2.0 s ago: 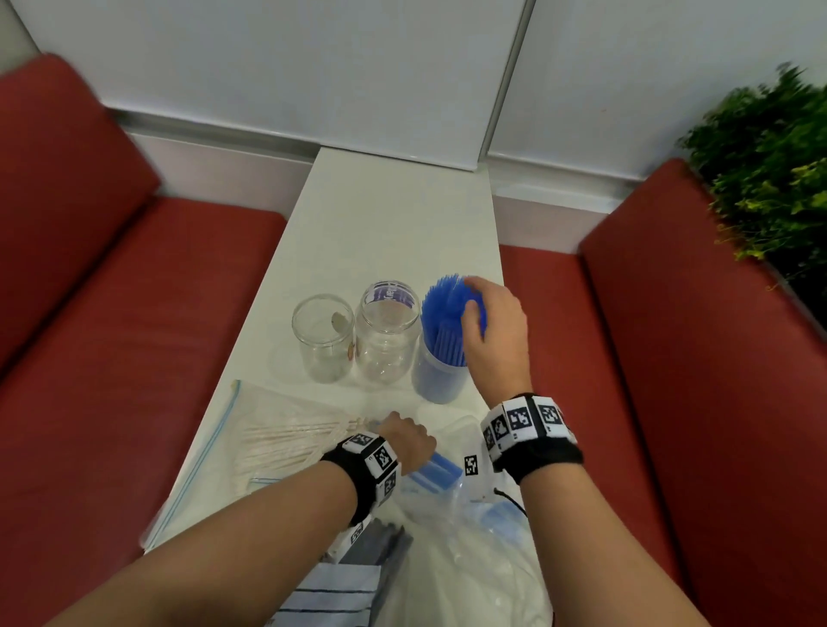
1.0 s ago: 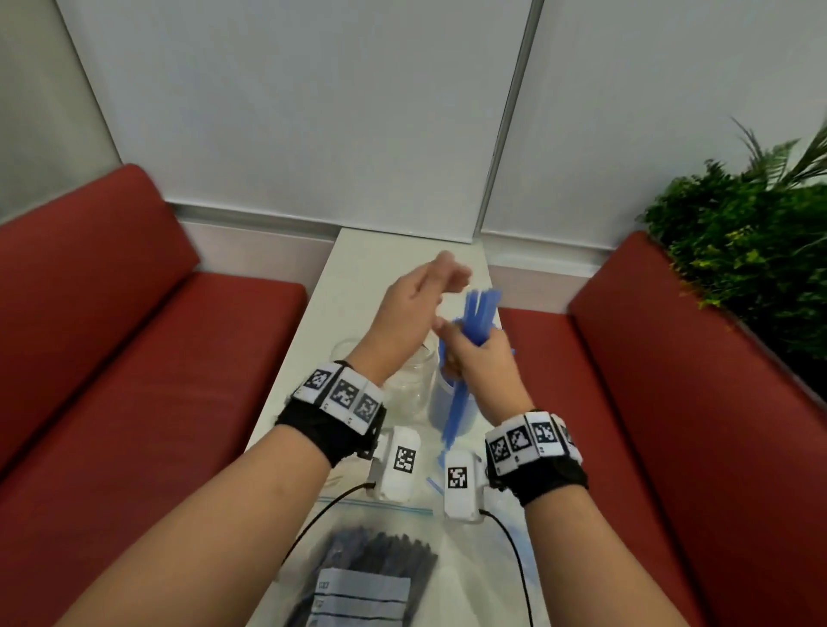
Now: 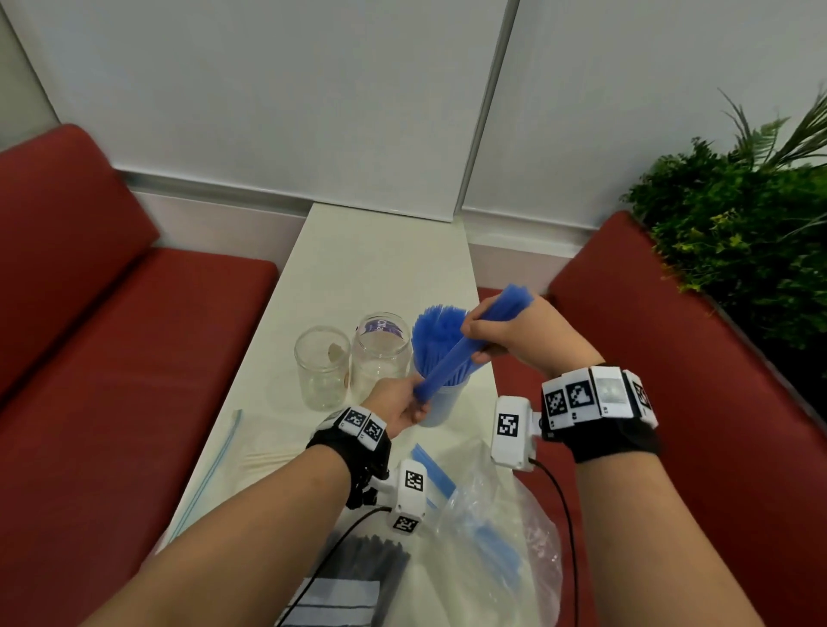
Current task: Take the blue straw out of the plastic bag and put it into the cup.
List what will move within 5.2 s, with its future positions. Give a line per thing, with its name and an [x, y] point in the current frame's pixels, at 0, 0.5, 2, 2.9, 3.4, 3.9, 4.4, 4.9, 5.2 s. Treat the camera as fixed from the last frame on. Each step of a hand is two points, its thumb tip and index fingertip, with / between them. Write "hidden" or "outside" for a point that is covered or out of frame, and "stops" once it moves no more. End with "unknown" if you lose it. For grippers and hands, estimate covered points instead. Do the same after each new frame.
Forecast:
clear plastic bag: [488, 537] [488, 537] [488, 537] [402, 454] [440, 535] stops
bunch of blue straws: [465, 515] [465, 515] [436, 466] [429, 429] [467, 310] [471, 315] [481, 332] [461, 347] [454, 339]
left hand: [422, 387]/[429, 389] [433, 372]/[426, 392] [408, 535]/[406, 536] [362, 434]/[364, 447] [403, 370]/[419, 384] [432, 363]/[434, 376] [418, 388]/[424, 394] [426, 376]/[424, 392] [426, 377]/[424, 391]
right hand: [468, 330]/[472, 332] [469, 316]/[469, 321] [430, 514]/[454, 460] [398, 421]/[401, 417] [471, 229]/[485, 289] [445, 283]/[463, 329] [470, 325]/[477, 332] [452, 339]/[454, 346] [444, 326]/[453, 308]

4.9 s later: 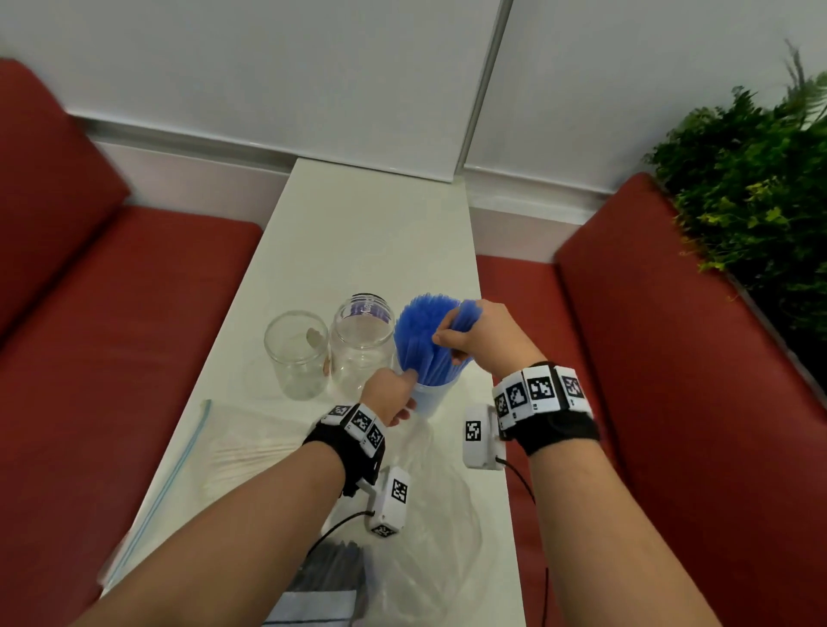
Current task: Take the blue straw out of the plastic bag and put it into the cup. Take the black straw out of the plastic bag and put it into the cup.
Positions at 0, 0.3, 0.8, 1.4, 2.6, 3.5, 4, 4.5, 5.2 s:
clear plastic bag: [429, 530] [429, 530] [429, 530] [410, 518] [398, 316] [388, 324] [431, 317] [387, 338] [399, 359]
left hand: [412, 372]/[410, 390] [412, 373]/[410, 388] [412, 376]/[409, 390] [388, 491]/[370, 481] [147, 186]/[133, 241] [306, 295]/[297, 257] [369, 329]/[352, 276] [208, 195]/[243, 240] [94, 44]/[122, 27]
right hand: [440, 337]/[443, 345] [432, 322]/[443, 300] [398, 315]/[428, 279] [450, 410]/[450, 433] [611, 329]/[619, 345] [509, 350]/[483, 336] [490, 360]/[493, 342] [544, 391]/[545, 419] [497, 359]/[476, 369]

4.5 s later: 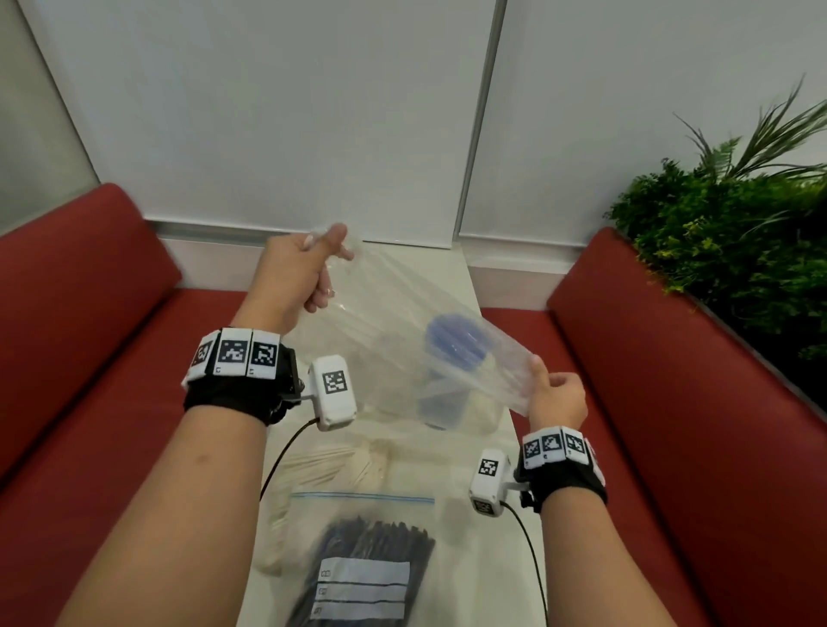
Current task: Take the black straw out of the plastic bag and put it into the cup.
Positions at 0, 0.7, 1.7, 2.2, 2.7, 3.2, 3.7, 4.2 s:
clear plastic bag: [420, 336] [429, 354] [449, 355] [418, 366] [408, 359] [422, 347] [425, 364] [414, 396]
left hand: [341, 220]/[346, 251] [320, 156]/[319, 150] [359, 325]/[392, 383] [361, 295]/[361, 298] [323, 243]/[350, 276] [351, 271]/[368, 298] [345, 277]/[334, 277] [457, 287]/[445, 243]
right hand: [538, 355]/[542, 380] [500, 323]/[487, 332] [538, 304]/[498, 312] [491, 356]/[490, 357] [505, 330]/[493, 342] [526, 323]/[520, 329] [475, 340]/[504, 307] [410, 407]/[409, 401]

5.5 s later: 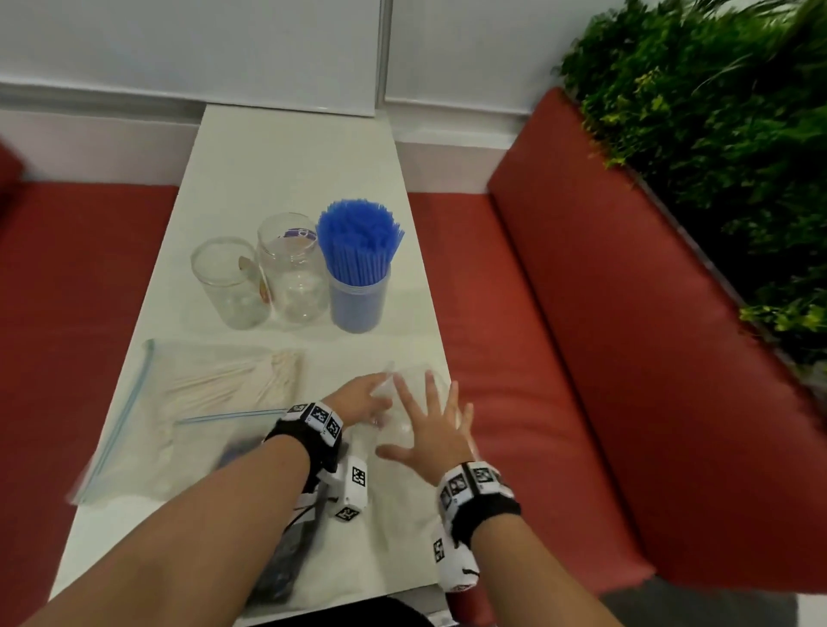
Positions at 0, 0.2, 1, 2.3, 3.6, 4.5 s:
clear plastic bag: [407, 446] [427, 438] [414, 400] stops
zip bag of black straws: [284, 524] [284, 524] [237, 459] [178, 373] [208, 405] [220, 392]
left hand: [394, 400]/[398, 376] [371, 387]/[371, 382] [268, 350]/[271, 355] [208, 302]/[218, 295] [221, 323]/[246, 297] [206, 340]/[219, 367]
right hand: [376, 447]/[401, 375] [374, 491]/[405, 420] [304, 343]/[295, 342] [289, 311]/[272, 304] [275, 313]/[263, 321] [312, 352]/[305, 316]

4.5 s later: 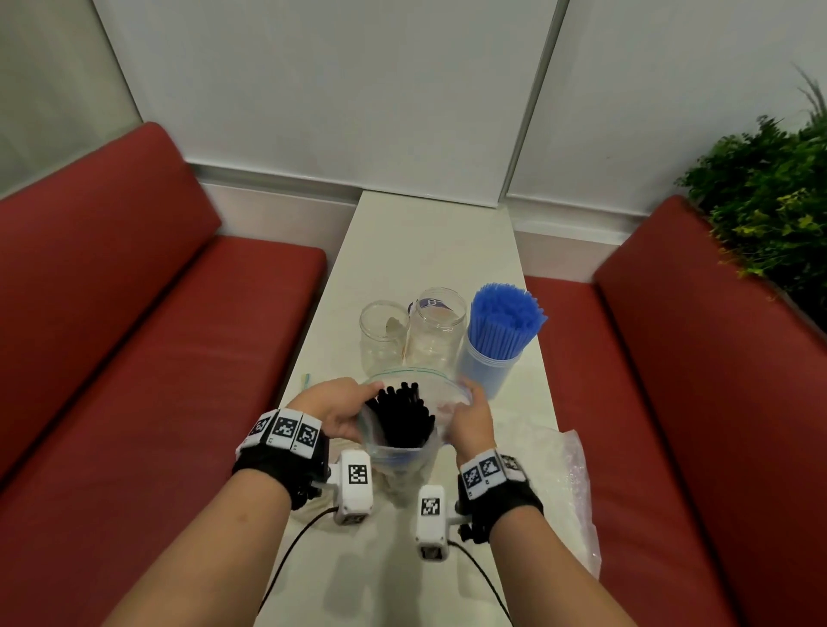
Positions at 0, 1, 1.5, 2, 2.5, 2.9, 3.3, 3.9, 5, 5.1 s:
zip bag of black straws: [406, 433] [437, 419] [429, 428] [418, 393] [390, 430] [384, 442] [397, 444] [397, 444] [408, 436] [410, 440]
bunch of black straws: hidden hidden hidden hidden [403, 379] [385, 375] [400, 298] [437, 262] [419, 264] [421, 270]
left hand: [383, 386]/[384, 411] [405, 372]/[427, 360] [397, 446]/[409, 427] [389, 352]/[390, 367] [358, 423]/[375, 411] [353, 362]/[364, 364] [352, 337]/[365, 348] [427, 342]/[437, 355] [405, 430]/[400, 415] [403, 451]/[400, 421]
right hand: [459, 412]/[456, 379] [416, 401]/[443, 358] [418, 414]/[437, 384] [427, 388]/[443, 364] [410, 415]/[412, 413] [392, 408]/[395, 409] [406, 305]/[403, 297] [406, 281]/[418, 277] [429, 296]/[431, 300] [429, 304]/[430, 306]

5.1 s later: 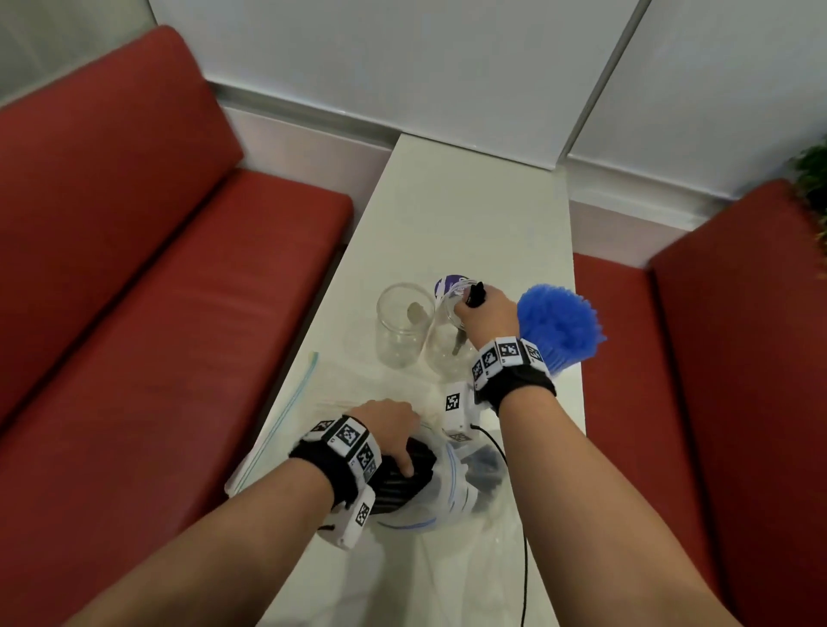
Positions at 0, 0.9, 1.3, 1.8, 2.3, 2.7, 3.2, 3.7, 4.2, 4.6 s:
zip bag of black straws: [420, 478] [408, 506] [393, 508] [420, 566] [420, 566] [420, 566] [420, 566] [424, 497] [410, 509] [391, 537]
bunch of black straws: [468, 317] [500, 432] stops
bunch of black straws: hidden hidden [404, 428] [446, 357] [461, 337] [442, 362] [516, 260] [470, 320] [472, 332] [472, 332]
left hand: [410, 471]/[411, 430] [395, 428]/[396, 422] [380, 427]/[387, 416] [383, 351]/[389, 365] [453, 375]/[463, 394] [425, 387]/[420, 402] [403, 368]/[408, 375] [417, 431]/[406, 424] [390, 436]/[394, 425] [383, 442]/[395, 428]
right hand: [463, 303]/[463, 306] [421, 446]/[405, 418] [406, 455]/[400, 438] [433, 336]/[430, 340] [443, 304]/[452, 300] [424, 364]/[438, 372] [522, 254]/[522, 251] [472, 297]/[501, 273] [421, 449]/[410, 430] [400, 439]/[404, 432]

